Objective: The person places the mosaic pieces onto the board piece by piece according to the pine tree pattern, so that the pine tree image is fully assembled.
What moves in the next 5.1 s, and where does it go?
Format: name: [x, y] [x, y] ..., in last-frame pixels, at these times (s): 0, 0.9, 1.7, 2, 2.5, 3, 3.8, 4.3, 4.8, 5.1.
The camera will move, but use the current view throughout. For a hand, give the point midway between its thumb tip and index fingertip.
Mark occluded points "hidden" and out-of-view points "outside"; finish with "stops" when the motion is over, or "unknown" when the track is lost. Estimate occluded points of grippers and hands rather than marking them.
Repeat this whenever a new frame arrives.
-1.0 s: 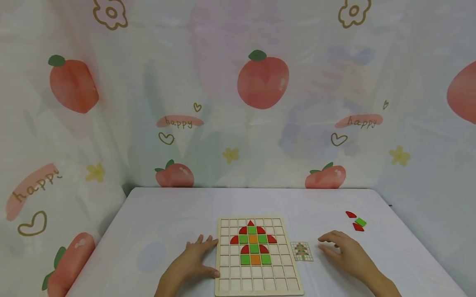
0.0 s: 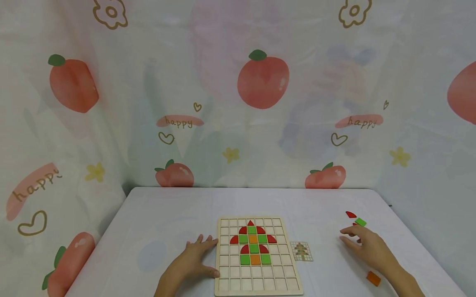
red quarter-circle mosaic piece: [355, 224] [357, 227] [358, 227] [358, 227] [358, 229] [346, 233] [313, 248] [292, 256] [279, 259] [275, 259]
right hand: [348, 237] [362, 231] [364, 229] [363, 229] [362, 231] [351, 235] [319, 250] [298, 259] [285, 264] [282, 263]

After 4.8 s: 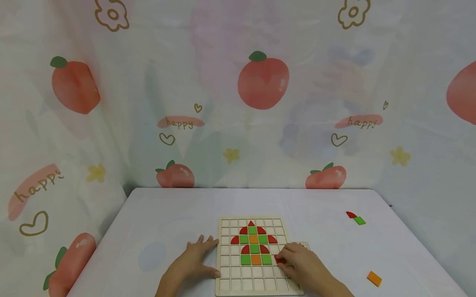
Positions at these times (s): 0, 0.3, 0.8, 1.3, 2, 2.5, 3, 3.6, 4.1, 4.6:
red quarter-circle mosaic piece: [351, 214] [351, 214] [351, 214] [351, 214] [351, 214] [351, 215] [351, 214] [350, 218] [340, 223] [327, 226]
right hand: [285, 264] [282, 264] [294, 255] [326, 239] [350, 221] [357, 216] [358, 216] [356, 218] [346, 225] [333, 227]

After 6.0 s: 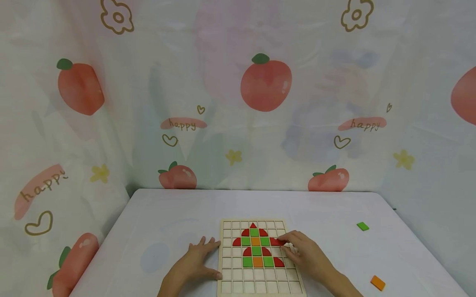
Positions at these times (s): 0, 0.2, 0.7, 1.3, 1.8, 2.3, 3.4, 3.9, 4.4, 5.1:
red quarter-circle mosaic piece: [281, 242] [271, 245] [251, 258] [237, 264] stops
right hand: [287, 244] [278, 247] [258, 259] [246, 265] [246, 266] [250, 263] [315, 253] [339, 245] [359, 237] [370, 228]

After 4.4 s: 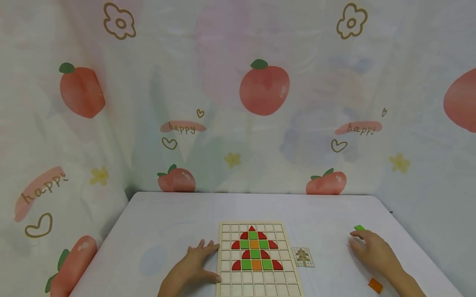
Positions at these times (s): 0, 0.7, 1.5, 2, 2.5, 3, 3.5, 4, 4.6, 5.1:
green square mosaic piece: [359, 228] [360, 229] [360, 231] [355, 233] [339, 235] [323, 239] [304, 250] [280, 267] [262, 277] [259, 279]
right hand: [357, 239] [368, 231] [369, 230] [364, 234] [347, 237] [331, 240] [311, 250] [287, 267] [270, 278] [265, 279]

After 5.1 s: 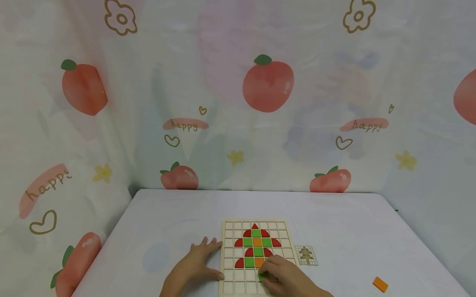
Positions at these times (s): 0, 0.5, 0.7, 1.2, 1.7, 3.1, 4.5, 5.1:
orange square mosaic piece: [380, 284] [380, 284] [380, 284] [380, 284] hidden [380, 282] [298, 273] [273, 284]
right hand: [268, 277] [267, 277] [267, 277] [300, 273] [337, 265] [384, 281] [302, 273] [277, 284]

